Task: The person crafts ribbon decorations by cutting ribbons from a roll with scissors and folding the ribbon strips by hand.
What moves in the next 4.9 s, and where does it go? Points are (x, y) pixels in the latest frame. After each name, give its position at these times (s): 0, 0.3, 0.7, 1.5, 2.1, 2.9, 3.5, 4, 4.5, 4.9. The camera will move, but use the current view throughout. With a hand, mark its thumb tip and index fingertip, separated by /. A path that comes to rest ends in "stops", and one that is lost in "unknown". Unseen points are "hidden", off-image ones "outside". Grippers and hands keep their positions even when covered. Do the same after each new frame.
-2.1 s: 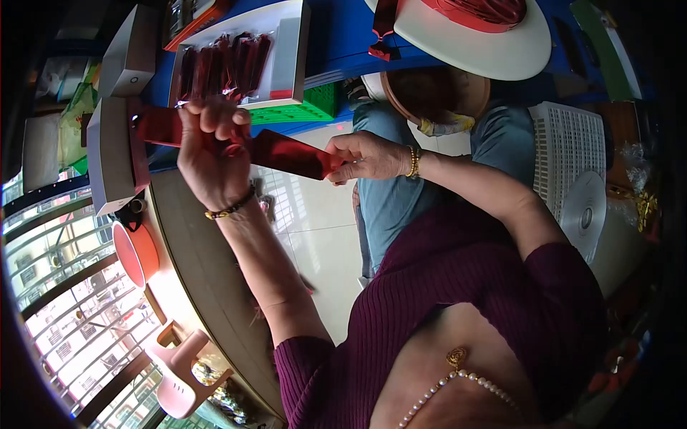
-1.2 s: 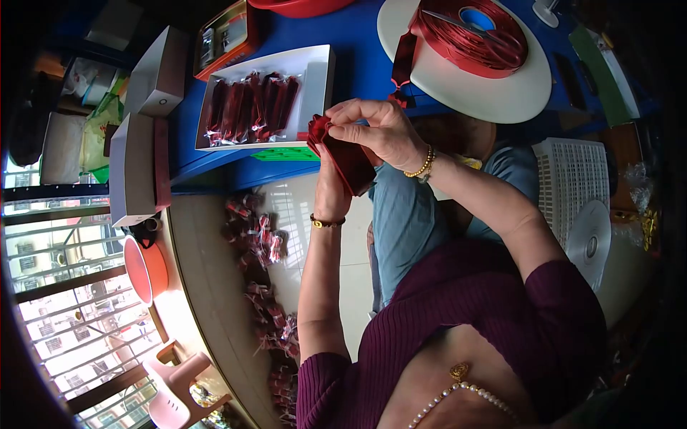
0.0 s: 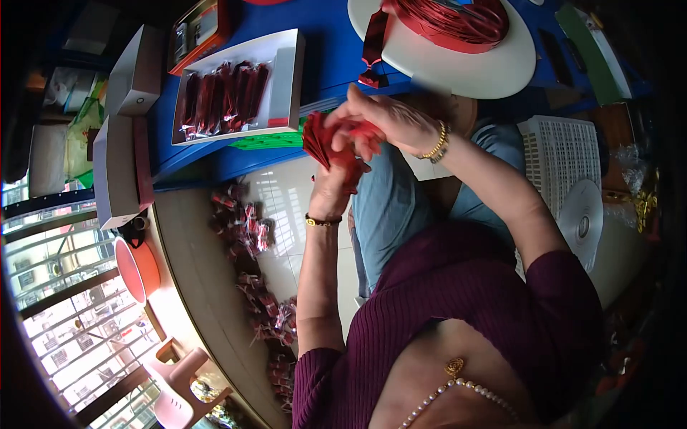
folded red ribbon strip: (335, 148) (330, 159) (375, 178) (396, 198) (376, 201) (373, 171) (378, 188) (355, 163) (369, 165) (391, 210)
left hand: (336, 159)/(356, 134) (337, 150)/(353, 168) (380, 169)/(398, 189) (392, 177)/(403, 177) (368, 174)/(378, 175) (385, 169)/(379, 158) (367, 164)/(379, 173) (357, 159)/(353, 157) (373, 165)/(358, 146) (388, 198)/(398, 183)
right hand: (348, 94)/(330, 122) (360, 141)/(352, 110) (363, 155)/(358, 143) (386, 165)/(376, 155) (387, 172)/(377, 163) (387, 168)/(383, 166) (381, 164)/(375, 153) (375, 171)/(376, 138) (361, 145)/(368, 141) (387, 183)/(390, 175)

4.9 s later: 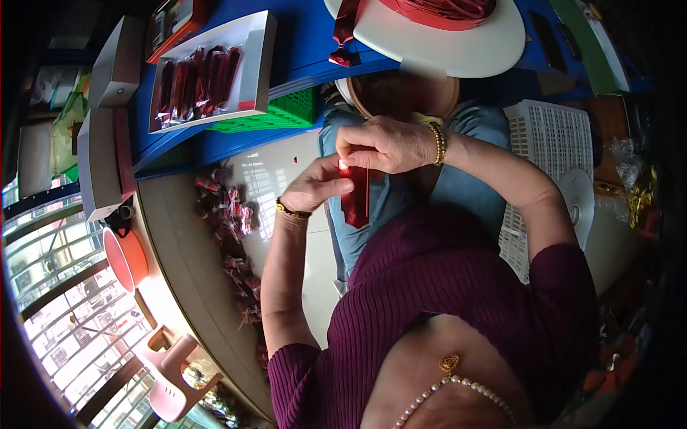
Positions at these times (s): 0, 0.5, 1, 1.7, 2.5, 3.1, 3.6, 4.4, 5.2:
folded red ribbon strip: (354, 193) (365, 179) (371, 185) (332, 161) (324, 163) (329, 160) (330, 156) (341, 152) (362, 89)
left hand: (352, 181)/(365, 164) (360, 155)/(373, 153) (368, 164)/(380, 170) (308, 140)/(321, 136) (297, 145)/(305, 140) (300, 145)/(308, 138) (307, 140)/(317, 136) (302, 127)/(312, 119) (247, 70)/(235, 72)
right hand: (348, 165)/(352, 156) (358, 150)/(360, 145) (362, 154)/(364, 150) (353, 179)/(352, 176) (365, 176)/(360, 173) (360, 179)/(367, 174) (356, 169)/(362, 154) (354, 178)/(359, 153) (378, 108)/(384, 105)

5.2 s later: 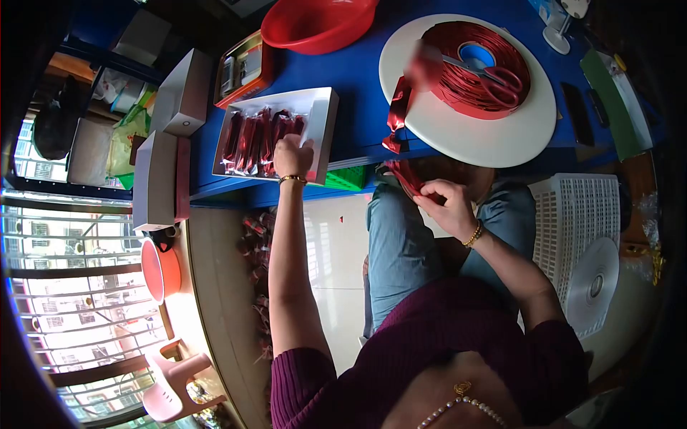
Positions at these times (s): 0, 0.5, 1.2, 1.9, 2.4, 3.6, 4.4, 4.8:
folded red ribbon strip: (408, 180) (415, 186) (396, 188) (390, 189) (386, 210) (380, 227) (371, 217) (377, 221)
clear plastic sleeve: hidden hidden (317, 165) (356, 164) (359, 184) (372, 223) (380, 222) (386, 228)
left hand: (310, 142)/(300, 141) (300, 145)/(299, 146) (288, 140)/(291, 150) (360, 181)/(363, 176) (370, 181)/(377, 171) (362, 201)/(378, 201) (373, 209)/(394, 206) (380, 214)/(397, 208)
right hand: (419, 198)/(425, 195) (430, 206)/(435, 204) (411, 206)/(419, 201) (404, 206)/(409, 205) (397, 226)/(404, 223) (404, 243)/(402, 239) (417, 245)/(413, 229) (417, 244)/(418, 238)

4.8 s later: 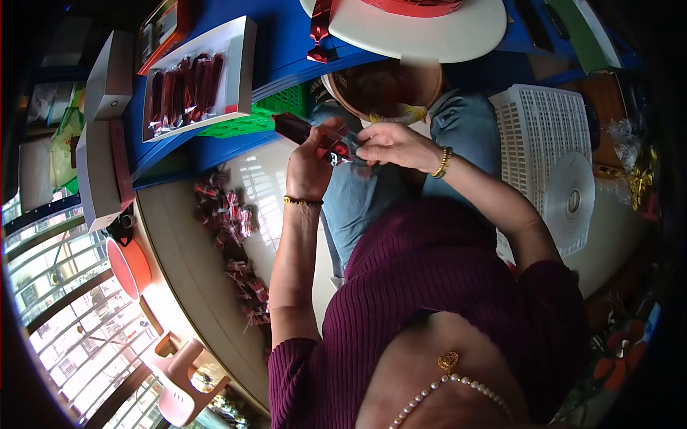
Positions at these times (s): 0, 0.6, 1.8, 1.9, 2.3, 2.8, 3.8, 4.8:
left hand: (312, 129)/(331, 119) (324, 164)/(334, 168) (322, 156)/(325, 160) (319, 157)/(323, 160) (320, 156)/(326, 161) (321, 160)/(325, 165) (321, 162)/(309, 149) (339, 180)/(331, 177)
right hand: (360, 153)/(362, 148) (350, 161)/(352, 145) (333, 174)/(336, 168) (336, 174)/(342, 171) (335, 176)/(341, 169) (353, 161)/(361, 157) (392, 89)/(386, 73) (346, 165)/(344, 161)

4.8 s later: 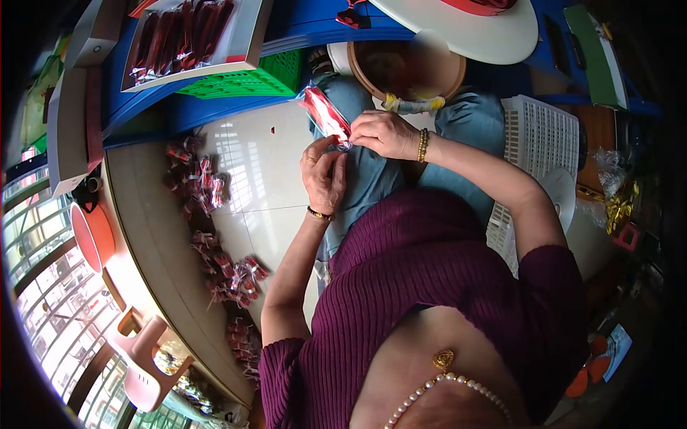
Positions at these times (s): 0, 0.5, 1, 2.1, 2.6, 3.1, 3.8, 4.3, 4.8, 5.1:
red-handled scissors: outside outside outside outside outside outside outside outside (475, 23) (480, 29)
left hand: (346, 158)/(338, 153) (341, 152)/(336, 155) (339, 149)/(333, 151) (211, 75)/(198, 67) (272, 80)/(249, 69) (322, 38)/(309, 23) (390, 9)/outside outside outside outside
right hand: (358, 143)/(356, 138) (354, 144)/(363, 150) (349, 141)/(368, 140) (557, 49)/(577, 48) (554, 48)/(571, 49) (562, 45)/(570, 40) (503, 0)/outside outside (529, 59)/(509, 57) (531, 68)/(511, 61)

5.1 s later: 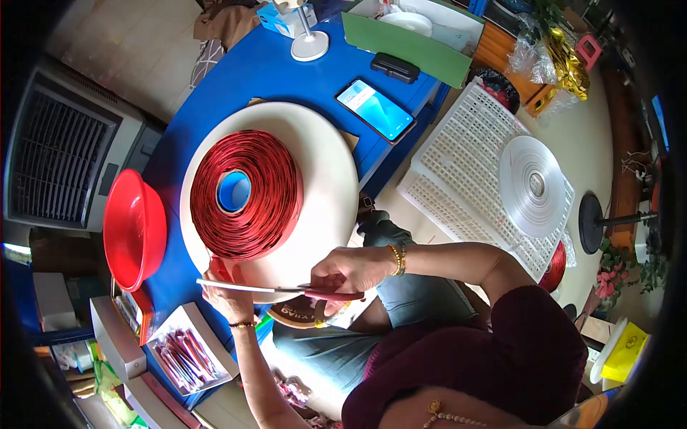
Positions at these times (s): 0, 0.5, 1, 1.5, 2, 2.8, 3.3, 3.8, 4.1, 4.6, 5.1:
red-handled scissors: (290, 290) (285, 271) (256, 243) (227, 250) (215, 249) (253, 202) (246, 200) (246, 256) (267, 273) (308, 314) (292, 315)
large red ribbon roll: (245, 193) (244, 192) (239, 202) (259, 176) (227, 227) (230, 214) (222, 224) (233, 206) (225, 219) (226, 224) (224, 232)
round white turntable: (269, 201) (269, 202) (261, 214) (277, 191) (243, 249) (249, 234) (241, 244) (250, 226) (243, 239) (244, 246) (244, 246)
left hand: (234, 266)/(215, 261) (212, 266)/(208, 268) (228, 301)/(231, 302) outside (244, 354)/(226, 352) (258, 318)/(248, 321) (224, 324)/(222, 326) (227, 297)/(224, 300) (216, 320)/(213, 322) (238, 321)/(240, 321) (245, 330)/(246, 330)
right hand: (327, 316)/(323, 300) (313, 299)/(320, 282) (283, 281)/(285, 261) (252, 270)/(245, 256) (239, 261)/(224, 249) (278, 203)/(262, 191) (275, 210)/(261, 197) (267, 274)/(267, 259) (286, 300)/(295, 296) (320, 337)/(332, 324) (309, 336)/(318, 324)

